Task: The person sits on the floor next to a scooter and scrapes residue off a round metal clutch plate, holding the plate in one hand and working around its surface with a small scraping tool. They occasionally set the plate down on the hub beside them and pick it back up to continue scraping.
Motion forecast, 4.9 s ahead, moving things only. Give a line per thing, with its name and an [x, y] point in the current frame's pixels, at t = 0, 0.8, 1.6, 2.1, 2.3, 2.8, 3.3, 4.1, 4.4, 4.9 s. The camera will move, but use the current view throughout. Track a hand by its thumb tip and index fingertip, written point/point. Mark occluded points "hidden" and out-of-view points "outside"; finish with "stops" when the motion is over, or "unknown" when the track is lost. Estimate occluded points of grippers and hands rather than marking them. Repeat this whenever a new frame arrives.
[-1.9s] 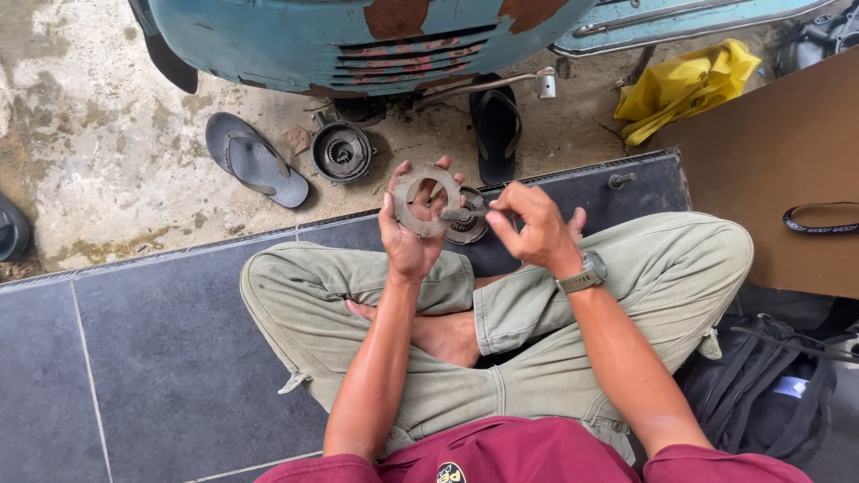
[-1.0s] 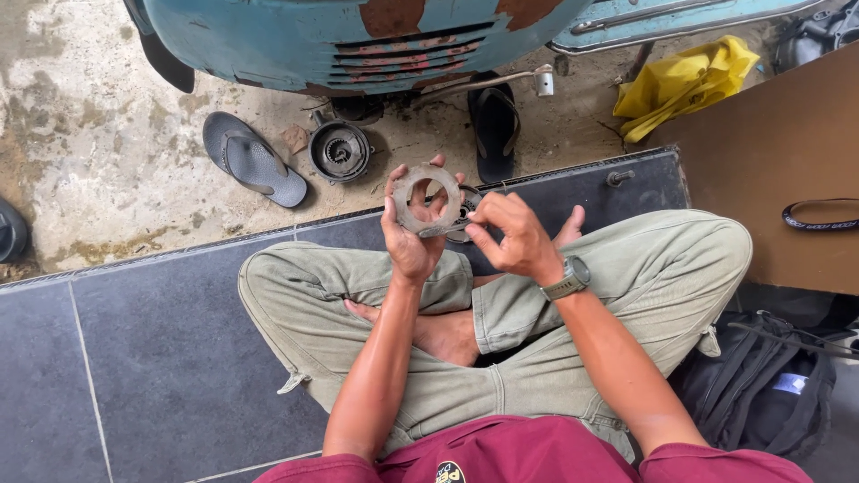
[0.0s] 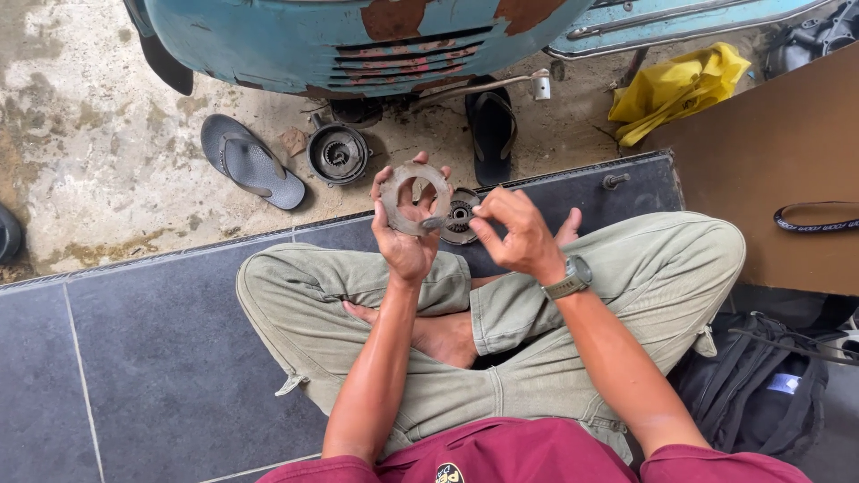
flat metal clutch plate ring: [416, 199] [421, 199] [417, 194] [415, 195] [410, 197] [410, 199] [406, 199] [416, 199] [445, 208] [432, 213]
small wire brush with blue handle: [472, 217] [460, 222] [461, 221] [488, 202] [504, 195] [463, 228] [476, 213] [511, 189] [492, 206] [455, 256]
left hand: [373, 202]/[384, 169] [379, 203]/[390, 171] [375, 202]/[382, 168] [375, 203]/[377, 162] [362, 206]/[383, 155] [359, 203]/[380, 162] [355, 204]/[374, 161] [361, 198]/[388, 154] [399, 201]/[424, 160] [376, 194]/[423, 157]
right hand: [470, 224]/[477, 220] [456, 231]/[464, 227] [458, 225]/[464, 223] [487, 203]/[484, 202] [500, 197]/[498, 189] [462, 230]/[464, 227] [474, 215]/[478, 216] [512, 193]/[503, 187] [479, 218]/[480, 212] [452, 247]/[452, 241]

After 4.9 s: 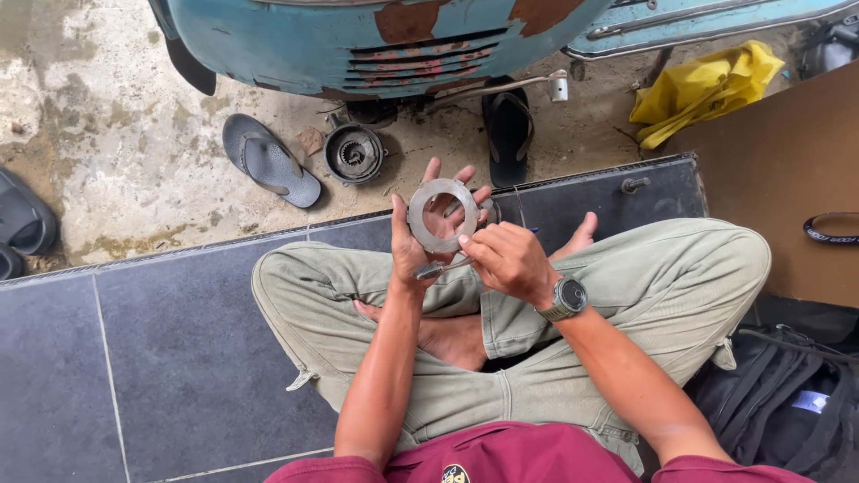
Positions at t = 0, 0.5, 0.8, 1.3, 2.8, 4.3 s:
flat metal clutch plate ring: [443, 215] [444, 217] [447, 221] [449, 226] [455, 231] [427, 216]
small wire brush with blue handle: [464, 258] [493, 199] [483, 205] [467, 227] [489, 208] [502, 202]
left hand: [387, 195]/[434, 159] [395, 196]/[448, 166] [405, 197]/[455, 171] [409, 200]/[457, 174] [413, 198]/[461, 197] [386, 195]/[427, 173]
right hand: [462, 249]/[462, 243] [493, 207]/[495, 200] [486, 210]/[489, 212] [468, 225]/[473, 233] [481, 209]/[483, 212] [500, 206]/[501, 207]

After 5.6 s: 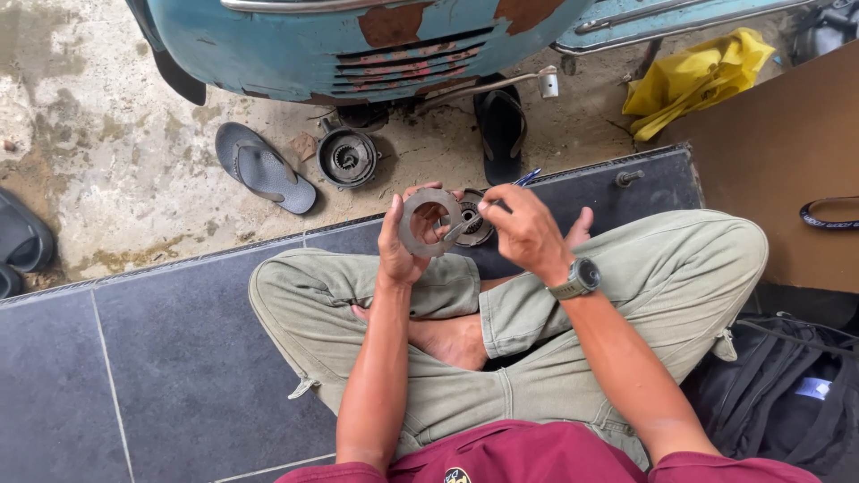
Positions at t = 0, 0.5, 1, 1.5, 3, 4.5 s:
flat metal clutch plate ring: [429, 221] [428, 223] [423, 220] [417, 217] [409, 215] [467, 211]
small wire brush with blue handle: [487, 208] [497, 199] [475, 221] [487, 208] [481, 210] [502, 198]
left hand: [392, 197]/[435, 180] [388, 197]/[434, 180] [380, 197]/[425, 178] [370, 200]/[412, 175] [366, 216]/[388, 177] [426, 208]/[428, 204]
right hand: [486, 208]/[483, 215] [502, 195]/[500, 201] [476, 222]/[467, 225] [489, 207]/[482, 211] [479, 211]/[476, 218] [492, 203]/[494, 197]

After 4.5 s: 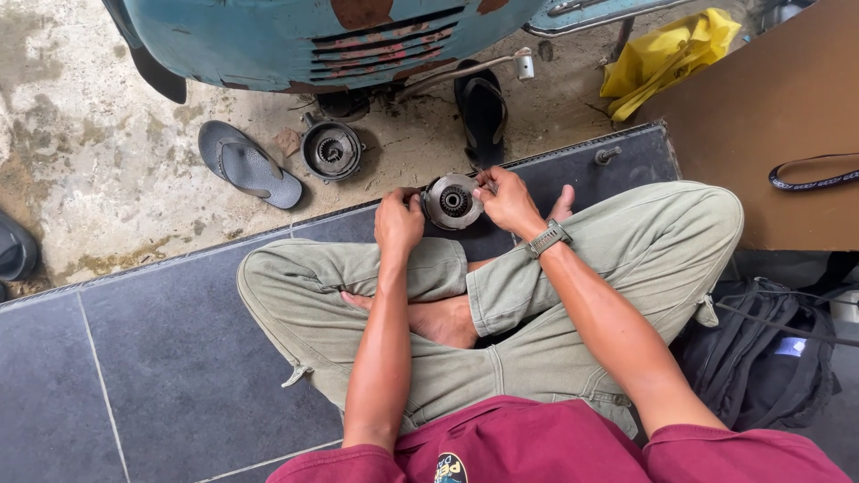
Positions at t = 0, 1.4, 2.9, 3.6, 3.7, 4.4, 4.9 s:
left hand: [413, 199]/[415, 196] [420, 206]/[421, 206] [421, 206]/[426, 203] [433, 213]/[419, 206] [434, 212]/[419, 206] [431, 209]/[418, 203] [349, 167]/[338, 169]

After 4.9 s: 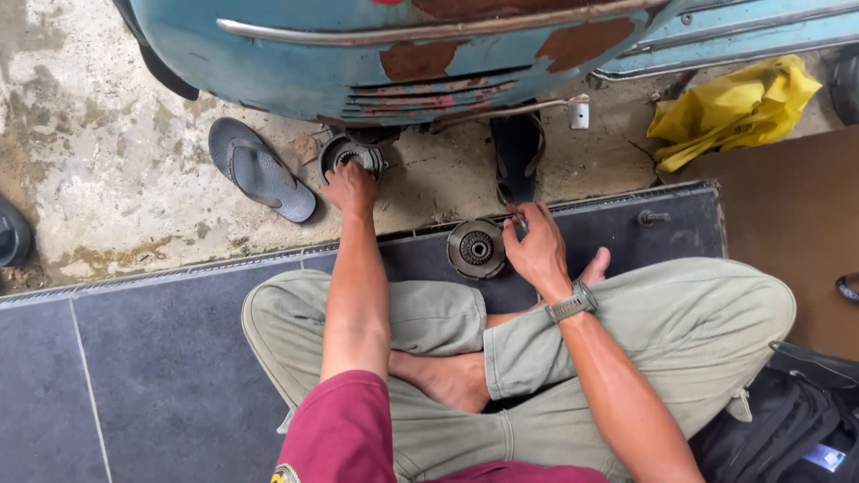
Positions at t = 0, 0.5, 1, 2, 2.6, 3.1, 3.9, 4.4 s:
flat metal clutch plate ring: [349, 161] [353, 163] [350, 162] [454, 254] [473, 260] [476, 272] stops
small wire brush with blue handle: [515, 217] [519, 216] [524, 220] [541, 228] [518, 235] [524, 232] [530, 229] [511, 241]
left hand: [368, 175]/[357, 176] [359, 175]/[357, 177] [362, 174]/[355, 176] [419, 227]/[431, 239] [425, 229]/[454, 243] [432, 234]/[480, 225] [431, 232]/[482, 226] [434, 232]/[487, 231]
right hand: [511, 222]/[513, 212] [509, 223]/[511, 211] [512, 225]/[515, 213] [552, 246]/[532, 212] [525, 245]/[518, 229] [529, 237]/[520, 226] [533, 231]/[527, 231] [512, 243]/[506, 248]

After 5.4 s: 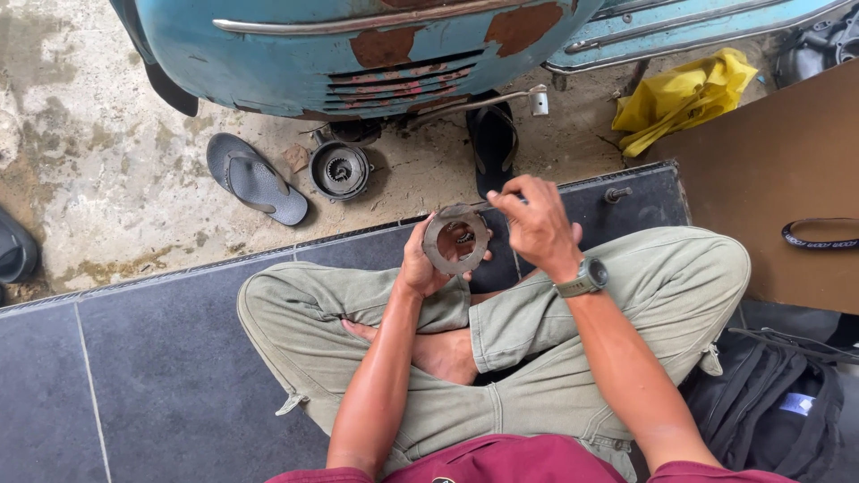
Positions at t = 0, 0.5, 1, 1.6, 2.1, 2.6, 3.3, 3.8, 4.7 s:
right hand: [501, 202]/[493, 204] [494, 205]/[475, 202] [495, 202]/[476, 198] [509, 187]/[484, 184] [492, 201]/[470, 200] [496, 196]/[489, 183] [489, 197]/[489, 189] [486, 203]/[488, 197] [484, 205]/[483, 196]

